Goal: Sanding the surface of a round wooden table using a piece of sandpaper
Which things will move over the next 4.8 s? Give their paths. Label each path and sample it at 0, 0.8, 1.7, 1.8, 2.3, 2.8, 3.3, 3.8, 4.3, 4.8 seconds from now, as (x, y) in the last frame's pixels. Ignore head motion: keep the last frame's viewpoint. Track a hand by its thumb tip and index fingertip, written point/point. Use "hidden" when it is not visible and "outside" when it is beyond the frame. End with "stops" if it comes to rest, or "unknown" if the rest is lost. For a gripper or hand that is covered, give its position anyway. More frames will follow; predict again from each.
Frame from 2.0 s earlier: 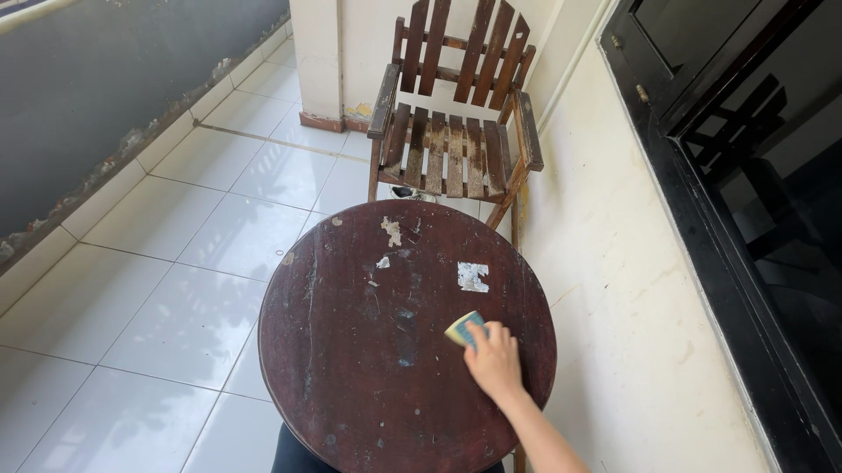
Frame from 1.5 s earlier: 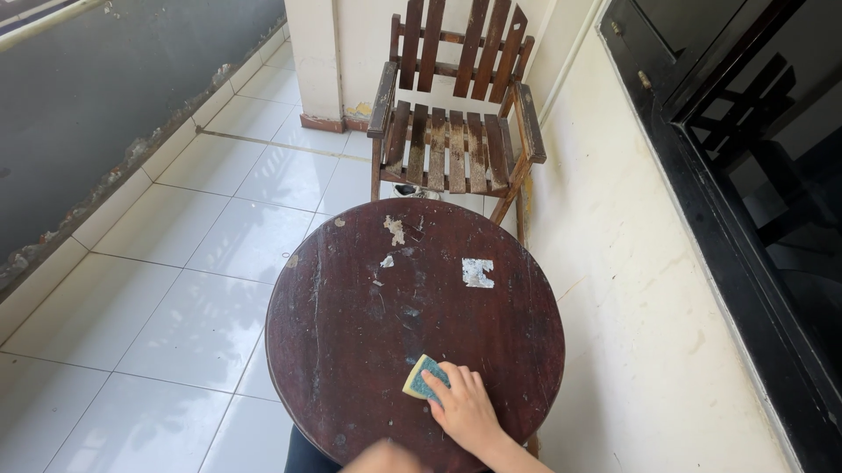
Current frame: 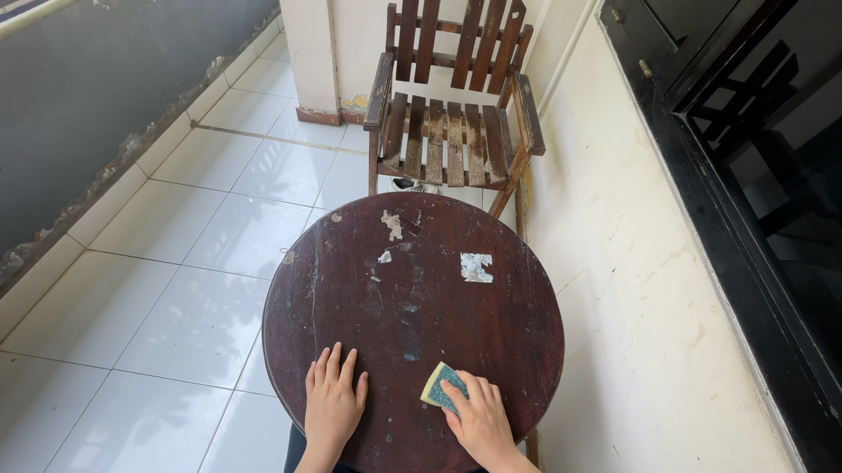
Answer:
blue-green and yellow sanding sponge: (446, 388) (447, 386) (463, 388) (473, 374) (459, 378) (496, 331) (447, 394) (479, 362) (498, 346) (425, 394)
right hand: (448, 404)/(448, 379) (453, 404)/(450, 379) (465, 407)/(464, 381) (476, 394)/(475, 368) (461, 399)/(462, 373) (496, 350)/(496, 327) (454, 416)/(449, 388) (477, 381)/(478, 360) (499, 364)/(497, 346) (429, 416)/(422, 388)

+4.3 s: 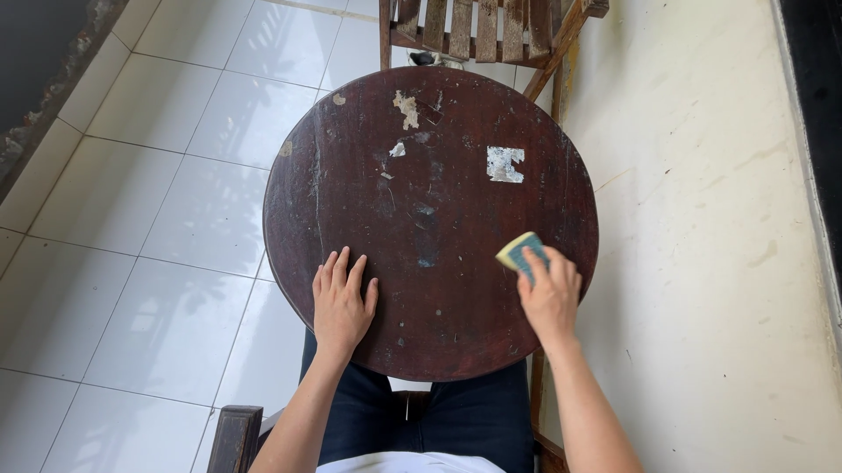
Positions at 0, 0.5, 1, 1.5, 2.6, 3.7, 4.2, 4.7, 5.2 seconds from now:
blue-green and yellow sanding sponge: (522, 255) (439, 301) (503, 233) (497, 248) (485, 189) (463, 298) (520, 256) (499, 257) (464, 286)
left hand: (374, 281)/(362, 259) (374, 280)/(363, 259) (386, 279)/(382, 254) (407, 275)/(396, 246) stops
right hand: (521, 274)/(521, 254) (443, 322)/(436, 295) (501, 253)/(504, 231) (501, 265)/(497, 244) (485, 210)/(488, 189) (468, 317)/(466, 290) (516, 273)/(519, 254) (501, 276)/(500, 256) (464, 304)/(465, 281)

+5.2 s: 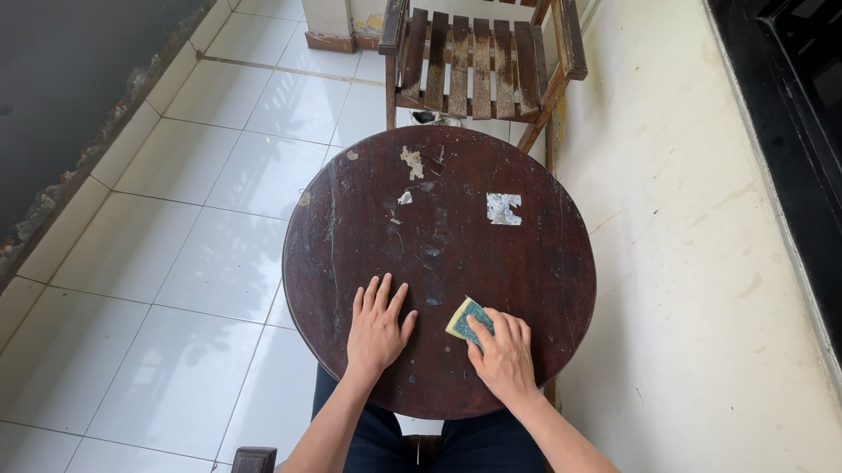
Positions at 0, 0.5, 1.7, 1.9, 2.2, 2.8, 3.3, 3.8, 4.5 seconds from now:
blue-green and yellow sanding sponge: (471, 322) (510, 305) (477, 311) (530, 293) (455, 336) (505, 297) (469, 342) (416, 292) (394, 300)
left hand: (415, 311)/(405, 283) (416, 311)/(405, 283) (415, 313)/(405, 288) (415, 314)/(405, 288) (416, 312)/(405, 284) (415, 313)/(406, 284) (471, 349)/(475, 306) (421, 310)/(413, 278) (401, 320)/(394, 289)
right hand: (472, 339)/(472, 317) (506, 325)/(514, 303) (484, 330)/(477, 310) (527, 309)/(530, 290) (458, 357)/(457, 329) (500, 318)/(506, 293) (453, 358)/(464, 313) (484, 327)/(488, 304) (486, 324)/(489, 304)

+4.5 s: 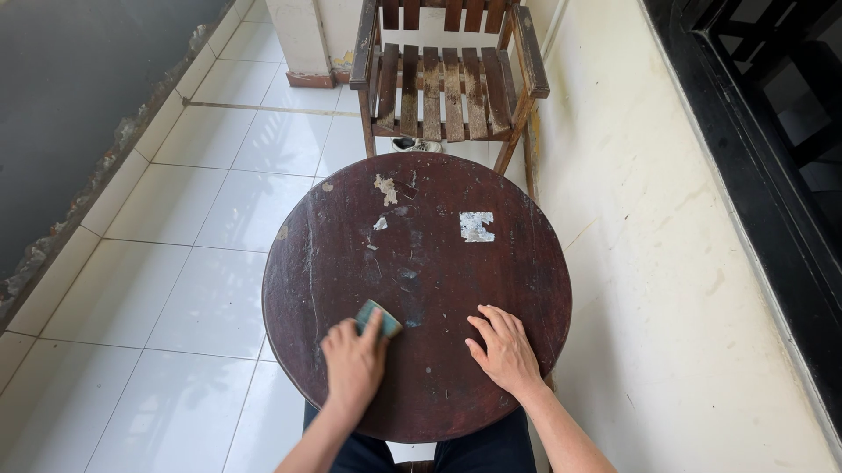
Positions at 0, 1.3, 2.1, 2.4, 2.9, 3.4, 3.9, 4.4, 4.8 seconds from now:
blue-green and yellow sanding sponge: (378, 323) (326, 318) (309, 321) (369, 353) (328, 324) (391, 370) (315, 312) (360, 332) (374, 346)
left hand: (386, 342)/(377, 311) (339, 335)/(328, 308) (323, 336)/(311, 310) (376, 374)/(368, 342) (338, 341)/(328, 314) (394, 387)/(391, 356) (326, 327)/(313, 301) (364, 350)/(357, 321) (379, 366)/(373, 336)

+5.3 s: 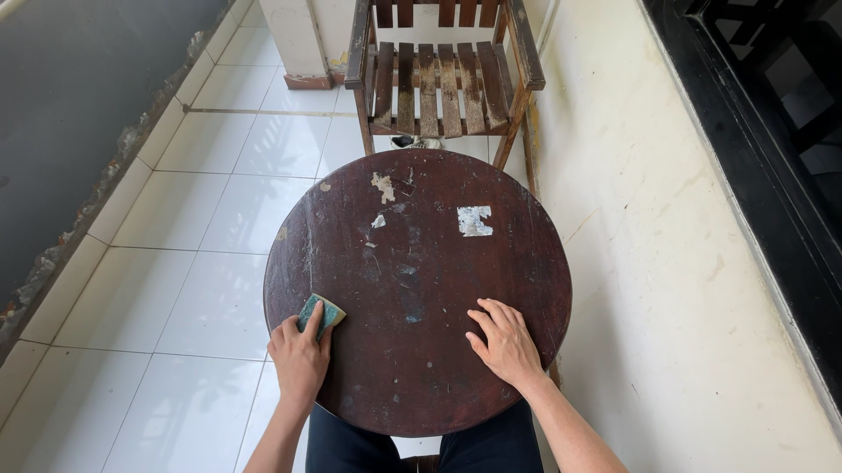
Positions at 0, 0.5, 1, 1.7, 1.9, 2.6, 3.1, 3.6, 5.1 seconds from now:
blue-green and yellow sanding sponge: (320, 315) (390, 357) (396, 350) (393, 313) (397, 328) (397, 338) (378, 295) (444, 339) (473, 354)
left hand: (333, 330)/(321, 305) (391, 376)/(388, 344) (395, 367)/(394, 336) (392, 330)/(391, 300) (398, 345)/(399, 313) (398, 354)/(398, 324) (386, 313)/(380, 288) (436, 368)/(433, 331) (434, 360)/(428, 340)
right hand: (470, 333)/(471, 313) (470, 332)/(471, 313) (470, 333)/(471, 313) (469, 333)/(470, 314) (469, 332)/(470, 313) (469, 332)/(470, 312) (468, 335)/(469, 309) (451, 362)/(447, 320) (486, 371)/(475, 347)

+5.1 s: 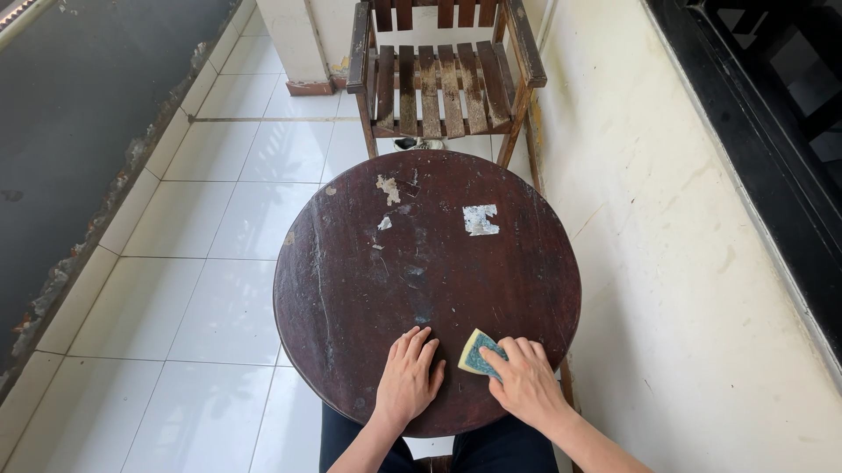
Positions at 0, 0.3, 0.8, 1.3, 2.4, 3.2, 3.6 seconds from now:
blue-green and yellow sanding sponge: (483, 355) (520, 304) (466, 391) (494, 313) (465, 370) (468, 360) (506, 294)
right hand: (497, 371)/(485, 348) (525, 324)/(529, 308) (474, 407)/(467, 384) (498, 332)/(497, 313) (474, 383)/(465, 362) (473, 375)/(467, 353) (508, 313)/(509, 291)

